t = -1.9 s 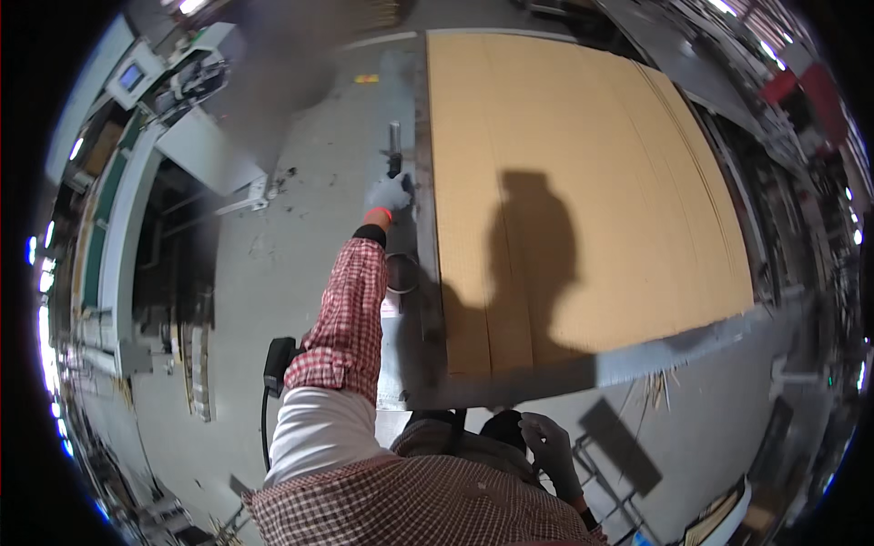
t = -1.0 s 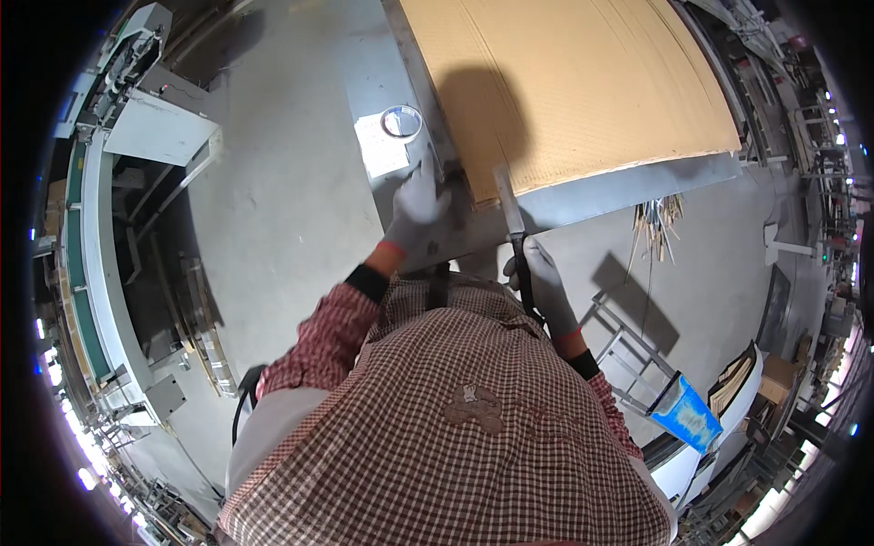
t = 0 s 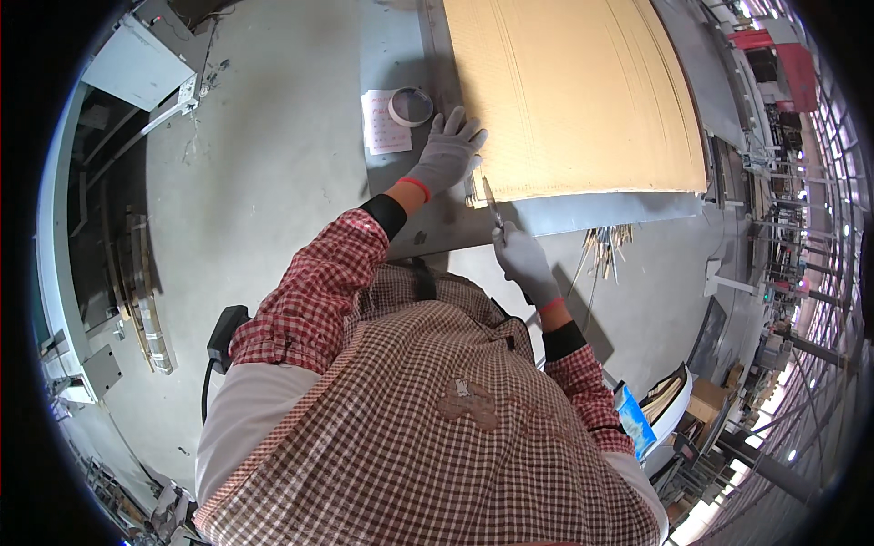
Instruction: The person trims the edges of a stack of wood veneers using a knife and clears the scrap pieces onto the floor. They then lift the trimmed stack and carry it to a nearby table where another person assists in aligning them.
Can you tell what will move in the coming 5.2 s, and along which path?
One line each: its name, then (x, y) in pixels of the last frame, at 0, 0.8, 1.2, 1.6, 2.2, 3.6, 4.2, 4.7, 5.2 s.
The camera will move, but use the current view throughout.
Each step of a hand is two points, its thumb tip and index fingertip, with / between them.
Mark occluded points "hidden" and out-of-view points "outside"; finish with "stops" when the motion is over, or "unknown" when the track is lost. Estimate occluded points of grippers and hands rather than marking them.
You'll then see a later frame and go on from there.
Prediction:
knife with black handle: (497, 221) (553, 317) (591, 299) (649, 281) (693, 204) (709, 189) (686, 176) stops
bundle of thin veneer scraps: hidden hidden hidden hidden hidden hidden (702, 196) (670, 235) (699, 280)
left hand: (477, 160)/(482, 133) (542, 162)/(543, 147) (673, 220)/(681, 209) (708, 162)/(715, 147) (695, 161)/(699, 144) (686, 197)/(682, 180) (694, 222)/(695, 215) (695, 220)/(696, 215) (677, 217)/(684, 202)
right hand: (498, 229)/(505, 237) (546, 319)/(546, 320) (591, 305)/(590, 302) (655, 287)/(652, 286) (701, 208)/(700, 212) (732, 212)/(730, 202) (698, 228)/(692, 227) (675, 301)/(669, 301) (697, 285)/(699, 276)

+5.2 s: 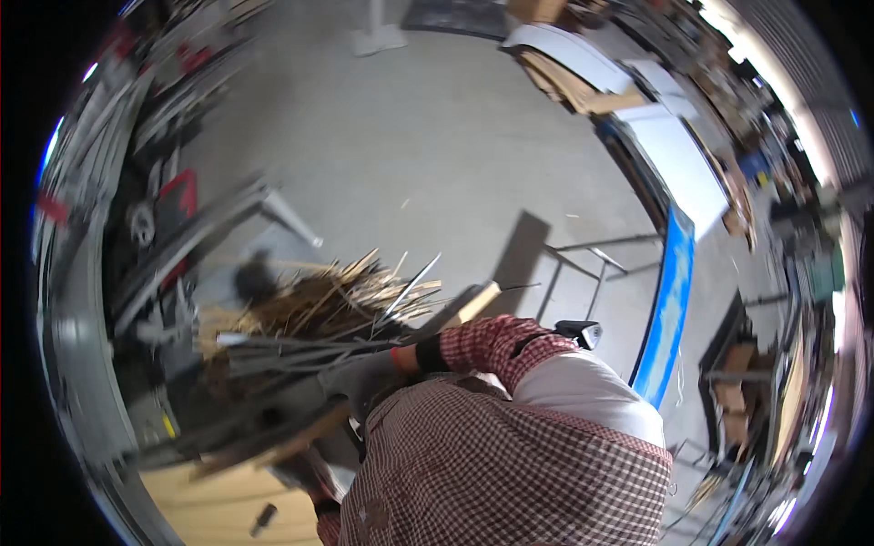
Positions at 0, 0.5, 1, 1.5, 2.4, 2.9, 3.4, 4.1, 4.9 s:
knife with black handle: (264, 520) (264, 520) (264, 520) (264, 520) (264, 520) (264, 520) (264, 520) outside outside
bundle of thin veneer scraps: (348, 389) (373, 289) (347, 291) (297, 331) (297, 331) hidden hidden hidden hidden
left hand: (291, 442)/(265, 448) (279, 434)/(255, 439) (276, 426)/(251, 428) (285, 440)/(260, 440) (292, 443)/(277, 435) (342, 438)/(335, 435) (546, 473)/(547, 469) (522, 533)/(522, 528) outside
right hand: (362, 408)/(343, 393) (375, 307)/(368, 286) (306, 294)/(308, 290) (254, 440)/(244, 420) (274, 427)/(240, 413) (289, 420)/(256, 411) (254, 490)/(237, 501) outside outside

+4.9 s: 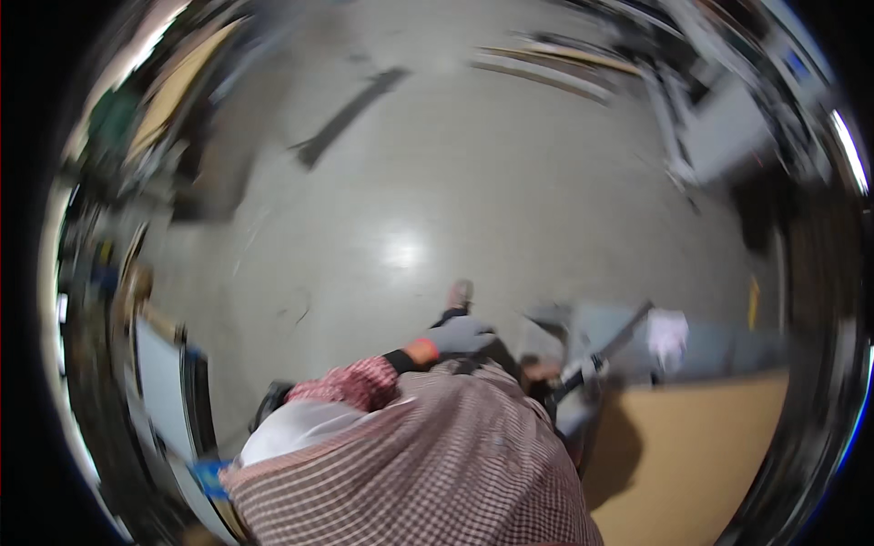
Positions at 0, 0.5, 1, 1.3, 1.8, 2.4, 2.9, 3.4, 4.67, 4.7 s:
knife with black handle: (601, 355) (424, 191) (547, 210) (633, 360) (573, 428) (570, 405) hidden hidden (587, 500) (587, 500)
left hand: (493, 343)/(493, 336) (428, 173)/(439, 191) (549, 191)/(537, 199) (597, 286)/(599, 279) (615, 377)/(627, 367) (614, 396)/(616, 383) (615, 395)/(612, 391) (598, 411)/(597, 406) (604, 423)/(599, 412) (603, 424)/(598, 413)
right hand: (601, 365)/(593, 362) (449, 226)/(454, 221) (538, 243)/(552, 227) (610, 363)/(609, 360) (557, 417)/(558, 422) (555, 398)/(551, 406) (567, 389)/(557, 395) (526, 404)/(523, 405) (566, 425)/(594, 423) (565, 427)/(593, 424)

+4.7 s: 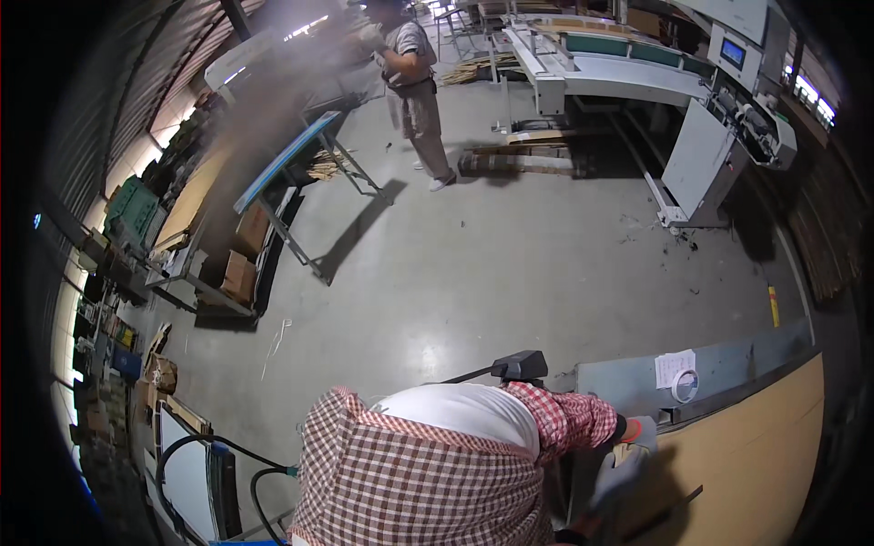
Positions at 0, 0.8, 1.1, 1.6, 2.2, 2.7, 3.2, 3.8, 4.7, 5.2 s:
knife with black handle: (665, 513) (665, 513) (665, 513) (665, 513) (665, 513) (657, 495) outside outside outside outside
bundle of thin veneer scraps: hidden (518, 403) (535, 442) hidden hidden hidden hidden hidden hidden hidden
left hand: (651, 445)/(644, 439) (377, 398)/(389, 364) (343, 372)/(347, 348) (466, 450)/(484, 440) (478, 510)/(480, 507) (622, 523)/(642, 504) outside unknown
right hand: (614, 457)/(640, 445) (618, 410)/(600, 382) (531, 475)/(574, 440) unknown

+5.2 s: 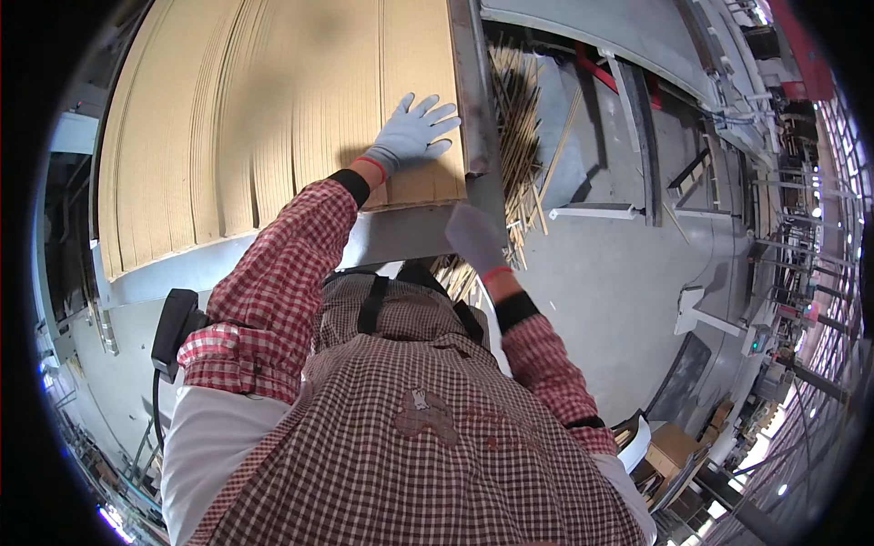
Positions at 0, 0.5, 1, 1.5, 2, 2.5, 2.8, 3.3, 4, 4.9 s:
knife with black handle: (475, 177) (389, 184) (290, 64) stops
long narrow stack of veneer strips: hidden hidden (470, 43) (440, 51) (492, 163) (236, 226) (120, 271) (122, 318) (142, 317) hidden
left hand: (450, 143)/(461, 117) (450, 134)/(460, 108) (447, 145)/(458, 119) (435, 141)/(443, 112) (499, 157)/(519, 175) (210, 28)/outside (81, 143)/(95, 130) (89, 221)/(100, 220) (134, 283)/(143, 283) (132, 213)/(132, 207)
right hand: (458, 219)/(460, 218) (447, 191)/(455, 172) (454, 163)/(455, 172) (447, 172)/(453, 174) (514, 383)/(535, 367) (351, 515)/(396, 526) (301, 496)/(333, 498) (222, 462)/(226, 451) (218, 492)/(223, 485) (135, 268)/(135, 256)

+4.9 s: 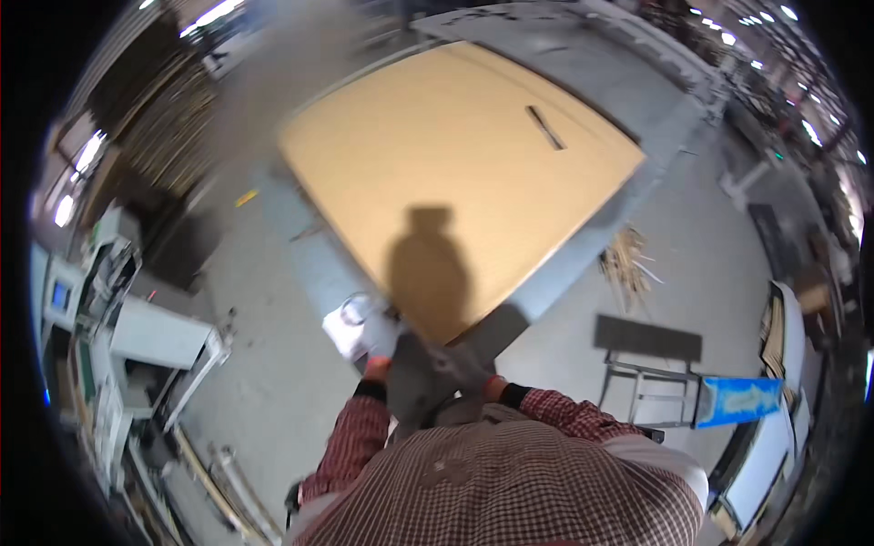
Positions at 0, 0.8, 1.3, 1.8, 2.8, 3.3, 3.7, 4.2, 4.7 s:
knife with black handle: (545, 127) (545, 127) (545, 127) (545, 127) (608, 162) (451, 445) (446, 355) hidden hidden
large stack of wood veneers: (451, 171) (510, 172) (497, 168) (467, 150) (487, 160) stops
long dark metal bar: (328, 239) (352, 252) (352, 257) (332, 195) (397, 261) (397, 261) (397, 261) hidden hidden
long dark metal bar: (560, 85) (592, 104) (586, 99) (559, 78) (637, 118) hidden hidden hidden hidden
left hand: (428, 308)/(420, 306) (407, 323)/(388, 327) (397, 313)/(361, 322) (346, 256)/(338, 270) (632, 277)/(623, 262) (558, 519)/(556, 519) (588, 534)/(587, 535) outside outside
right hand: (466, 353)/(457, 344) (645, 152)/(649, 149) (635, 139)/(644, 147) (583, 109)/(593, 109) (603, 170)/(605, 171) (482, 462)/(455, 452) (415, 410)/(401, 397) (410, 332)/(416, 327) outside

